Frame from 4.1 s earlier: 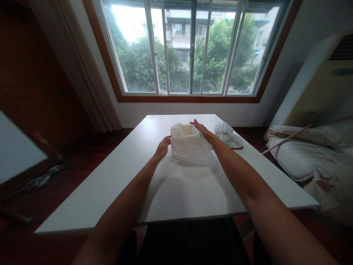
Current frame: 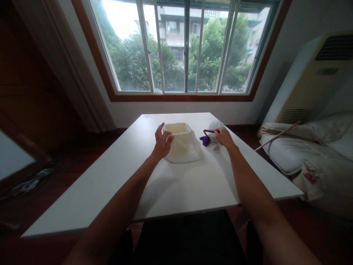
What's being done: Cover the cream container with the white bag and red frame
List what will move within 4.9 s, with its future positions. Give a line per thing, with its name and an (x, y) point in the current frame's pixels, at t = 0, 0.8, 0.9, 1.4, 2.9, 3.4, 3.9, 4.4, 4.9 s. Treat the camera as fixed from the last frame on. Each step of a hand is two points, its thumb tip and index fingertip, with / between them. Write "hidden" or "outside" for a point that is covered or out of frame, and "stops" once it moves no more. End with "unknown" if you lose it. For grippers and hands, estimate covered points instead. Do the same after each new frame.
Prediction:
cream plastic container: (178, 141) (178, 142) (179, 142) (180, 139) (185, 142) (184, 142) stops
red rectangular frame: (213, 134) (214, 142) stops
left hand: (174, 136)/(172, 136) (176, 146)/(157, 128) (177, 146)/(160, 128) (179, 153)/(171, 130) (185, 158)/(178, 134) (183, 156)/(177, 134) (184, 157)/(177, 133) (183, 157)/(176, 133) (182, 155)/(172, 132)

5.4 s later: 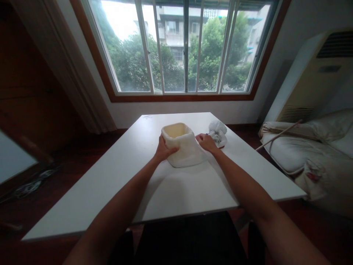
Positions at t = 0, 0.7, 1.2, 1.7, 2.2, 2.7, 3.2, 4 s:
red rectangular frame: (213, 144) (206, 134) (192, 117) (177, 129) stops
left hand: (178, 148)/(167, 133) (166, 136)/(161, 127) (171, 137)/(167, 126) (175, 138)/(176, 130) (175, 138)/(177, 131) (175, 138)/(176, 135) (175, 136)/(175, 135) (167, 132)/(169, 125)
right hand: (195, 137)/(196, 140) (209, 132)/(207, 132) (199, 130)/(195, 127) (187, 135)/(182, 132) (189, 135)/(187, 130) (192, 133)/(189, 130) (194, 132)/(189, 128) (196, 130)/(193, 129)

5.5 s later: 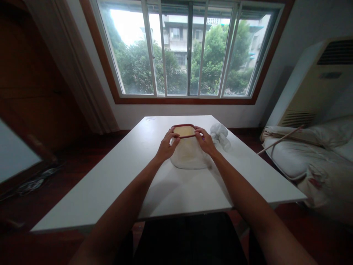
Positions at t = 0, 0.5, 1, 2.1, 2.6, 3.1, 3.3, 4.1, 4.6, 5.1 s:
cream plastic container: (184, 145) (184, 145) (184, 145) (184, 145) (186, 145) (186, 147) (186, 144) (205, 133) (229, 139) (226, 133)
translucent white liner bag: (188, 151) (188, 151) (188, 151) (188, 151) (188, 152) (187, 153) (188, 151) (204, 139) (222, 142) (219, 136)
red rectangular frame: (184, 131) (184, 132) (187, 132) (185, 132) (185, 132) (185, 132) (184, 129) (207, 113) (229, 125) (227, 122)
left hand: (179, 139)/(179, 137) (179, 139)/(179, 138) (183, 126)/(183, 126) (177, 134)/(177, 128) (184, 146)/(171, 131) unknown
right hand: (196, 133)/(194, 132) (196, 135)/(194, 134) (189, 125)/(187, 124) (193, 129)/(190, 125) (191, 146)/(188, 134) (191, 158)/(188, 143) (191, 154)/(191, 136) (207, 136)/(211, 126) (221, 141)/(244, 133) (218, 139)/(239, 133)

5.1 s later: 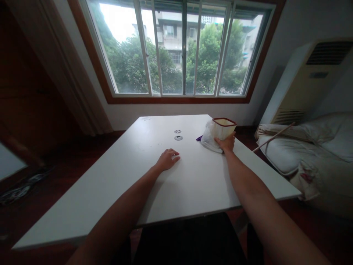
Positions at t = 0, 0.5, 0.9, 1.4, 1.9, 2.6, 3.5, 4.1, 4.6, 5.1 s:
cream plastic container: (223, 133) (224, 134) (224, 134) (224, 134) (224, 134) (224, 133) (227, 134) (181, 139) (177, 145) (175, 143)
translucent white liner bag: (216, 136) (218, 137) (218, 137) (218, 137) (218, 137) (216, 137) (219, 139) (178, 144) (173, 149) (171, 147)
red rectangular frame: (224, 122) (224, 124) (224, 124) (224, 124) (224, 124) (224, 122) (230, 124) (185, 133) (181, 136) (181, 138)
left hand: (179, 158)/(179, 156) (172, 149)/(170, 143) (170, 156)/(167, 149) (171, 157)/(167, 151) (171, 157)/(167, 151) (168, 145)/(169, 155) (170, 147)/(170, 150) (180, 155)/(162, 132) (177, 157)/(162, 132) (179, 155)/(166, 133)
right hand: (215, 139)/(236, 133) (202, 137)/(212, 126) (186, 156)/(190, 147) unknown

